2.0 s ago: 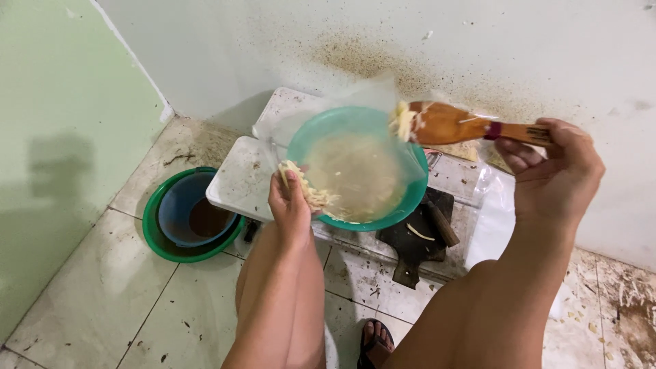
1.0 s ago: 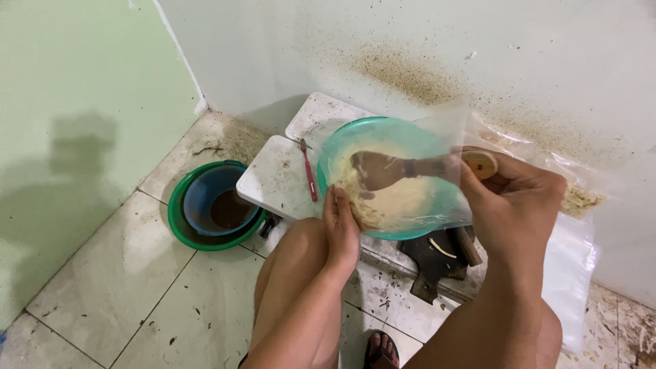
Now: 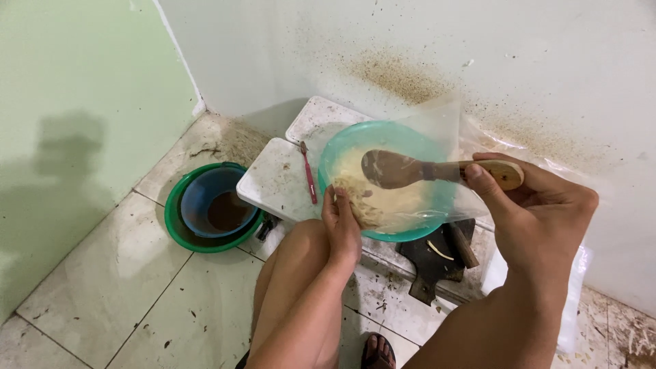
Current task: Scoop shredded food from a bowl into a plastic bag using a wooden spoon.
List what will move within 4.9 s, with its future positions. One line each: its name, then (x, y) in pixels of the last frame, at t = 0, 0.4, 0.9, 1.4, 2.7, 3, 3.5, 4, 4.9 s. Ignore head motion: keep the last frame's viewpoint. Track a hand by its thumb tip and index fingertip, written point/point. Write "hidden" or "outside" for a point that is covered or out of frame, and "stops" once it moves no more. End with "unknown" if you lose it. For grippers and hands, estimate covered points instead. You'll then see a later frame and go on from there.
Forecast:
wooden spoon with red band: (422, 170) (422, 180) (428, 177) (410, 179) (471, 182) (448, 180) (449, 182) (449, 185) (470, 189)
clear plastic bag with shredded food: (392, 172) (390, 173) (399, 175) (391, 174) (369, 125) (389, 105) (400, 105) stops
left hand: (339, 192)/(351, 188) (337, 190)/(348, 185) (338, 191)/(351, 193) (332, 190)/(348, 197) (318, 132)/(312, 128) (342, 102)/(328, 103) (359, 96)/(343, 102) (362, 98)/(344, 102) (367, 102)/(346, 105)
right hand: (472, 169)/(490, 151) (474, 173)/(490, 157) (481, 170)/(495, 154) (463, 175)/(476, 155) (532, 191)/(524, 187) (504, 179)/(500, 179) (501, 179)/(499, 180) (498, 179)/(500, 180) (509, 182)/(514, 177)

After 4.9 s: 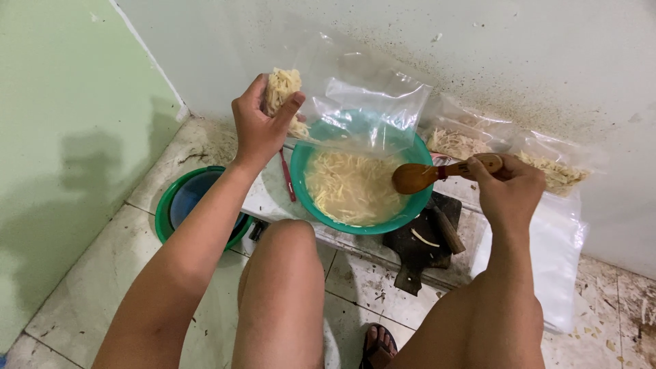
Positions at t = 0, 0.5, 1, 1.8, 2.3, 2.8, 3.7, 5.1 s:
wooden spoon with red band: (437, 173) (436, 174) (455, 157) (396, 156) (407, 160) (423, 152) (384, 163) (384, 153)
clear plastic bag with shredded food: (344, 98) (356, 112) (355, 111) (353, 123) (341, 125) (320, 136) (345, 147) (322, 143)
left hand: (304, 96)/(286, 102) (323, 107)/(303, 107) (317, 107)/(296, 113) (317, 121)/(302, 124) (300, 123)/(291, 126) (269, 135)/(267, 137) (289, 139)/(294, 150) (276, 164)/(296, 157)
right hand: (474, 163)/(480, 158) (478, 164)/(481, 161) (515, 158)/(513, 166) (450, 154)/(450, 153) (459, 152)/(463, 150) (480, 150)/(479, 149) (435, 156)/(437, 149) (415, 169)/(402, 162)

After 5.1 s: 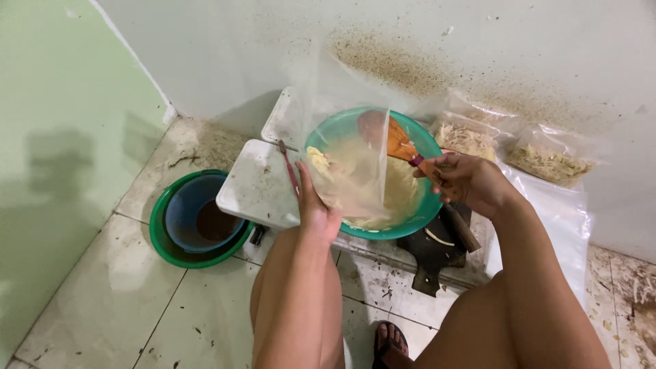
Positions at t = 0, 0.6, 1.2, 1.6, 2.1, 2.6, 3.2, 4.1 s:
wooden spoon with red band: (409, 153) (419, 133) (408, 160) (401, 181) (410, 160) (393, 187) (413, 161) (397, 159)
clear plastic bag with shredded food: (343, 144) (269, 127) (268, 132) stops
left hand: (296, 168)/(316, 158) (285, 166)/(310, 159) (277, 174)/(299, 162) (281, 179)/(300, 167) stops
right hand: (443, 170)/(428, 161) (440, 137)/(438, 133) (421, 154)/(425, 154) (416, 175)/(420, 172) (425, 155)/(433, 154) (410, 178)/(415, 180) (430, 156)/(436, 157) (413, 155)/(419, 154)

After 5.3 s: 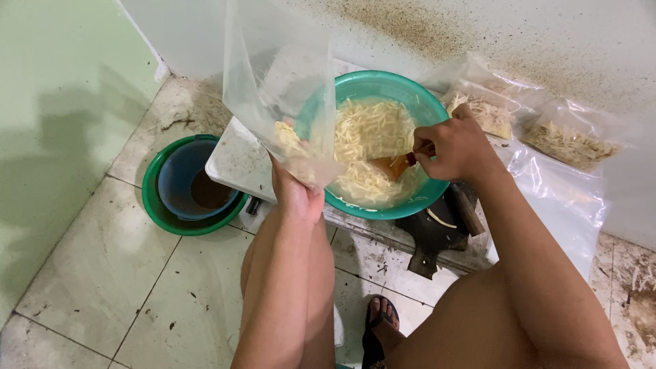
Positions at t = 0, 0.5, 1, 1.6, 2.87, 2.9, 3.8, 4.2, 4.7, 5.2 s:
wooden spoon with red band: (404, 162) (410, 156) (413, 163) (417, 158) (397, 167) (396, 167) (404, 160) (394, 169) (399, 173) (434, 166)
clear plastic bag with shredded food: (285, 100) (286, 102) (284, 102) (285, 104) (281, 101) (279, 101) (272, 101) (273, 103) (291, 118) (333, 121)
left hand: (267, 146)/(286, 128) (268, 147)/(289, 134) (267, 149)/(289, 141) (269, 147)/(288, 137) (267, 152)/(285, 139) (267, 152)/(285, 139) (259, 149)/(279, 137) (264, 151)/(281, 140) (255, 146)/(265, 138) (265, 147)/(285, 139)
right hand: (422, 156)/(428, 152) (427, 149)/(436, 148) (429, 158)/(434, 156) (434, 154)/(438, 149) (409, 164)/(414, 156) (408, 163)/(413, 156) (419, 154)/(420, 150) (408, 165)/(412, 159) (414, 168)/(419, 166) (465, 180)/(453, 174)

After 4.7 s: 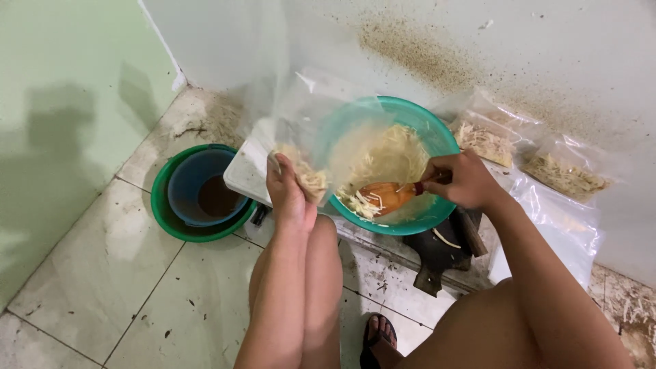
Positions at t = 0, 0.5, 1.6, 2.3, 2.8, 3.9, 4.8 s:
wooden spoon with red band: (410, 191) (443, 186) (472, 170) (489, 166) (465, 183) (450, 179) (414, 187)
clear plastic bag with shredded food: (313, 133) (352, 139) (345, 164) (367, 171) (349, 161) (301, 138) (328, 148)
left hand: (277, 157)/(286, 150) (288, 158)/(305, 152) (297, 174)/(306, 173) (304, 192)/(316, 186) (294, 177)/(315, 166) (279, 169)/(303, 169) (290, 169)/(300, 168)
right hand: (424, 187)/(430, 185) (473, 201)/(462, 194) (546, 172)/(523, 176) (566, 166)/(544, 173) (535, 174)/(516, 185) (521, 167)/(496, 174) (468, 168)/(461, 187)

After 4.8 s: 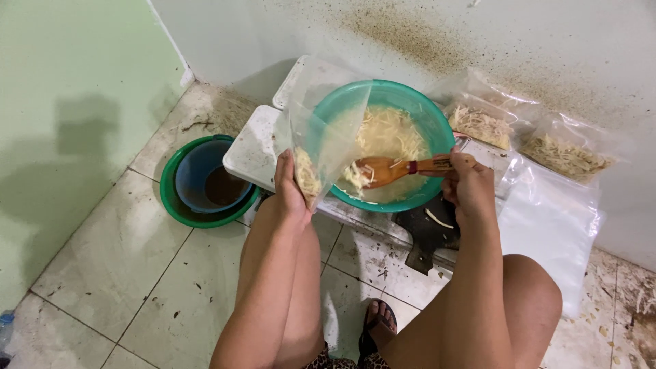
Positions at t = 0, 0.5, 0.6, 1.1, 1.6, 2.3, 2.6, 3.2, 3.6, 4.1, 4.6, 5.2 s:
wooden spoon with red band: (406, 167) (503, 138) (531, 137) (467, 154) (355, 187) (363, 189) (366, 189) (361, 194) (359, 193) (363, 192) (368, 198) (369, 205)
clear plastic bag with shredded food: (323, 133) (362, 147) (367, 151) (364, 172) (365, 190) (375, 189) (375, 189) (373, 196) (373, 194) (375, 194) (372, 198) (378, 205)
left hand: (286, 154)/(296, 154) (297, 163)/(304, 158) (299, 165)/(304, 157) (307, 189)/(306, 177) (313, 212)/(322, 197) (314, 209)/(325, 195) (314, 209)/(325, 194) (316, 208)/(325, 194) (317, 208)/(328, 192) (316, 208)/(329, 190) (315, 207)/(337, 197) (313, 207)/(336, 195)
right hand: (458, 146)/(452, 165) (582, 144)/(568, 142) (625, 150)/(600, 147) (561, 143)/(537, 149) (381, 173)/(386, 171) (394, 183)/(397, 174) (398, 187)/(400, 174) (394, 189)/(394, 179) (389, 195)/(389, 180) (397, 188)/(399, 178) (402, 190)/(406, 180) (401, 193)/(408, 187)

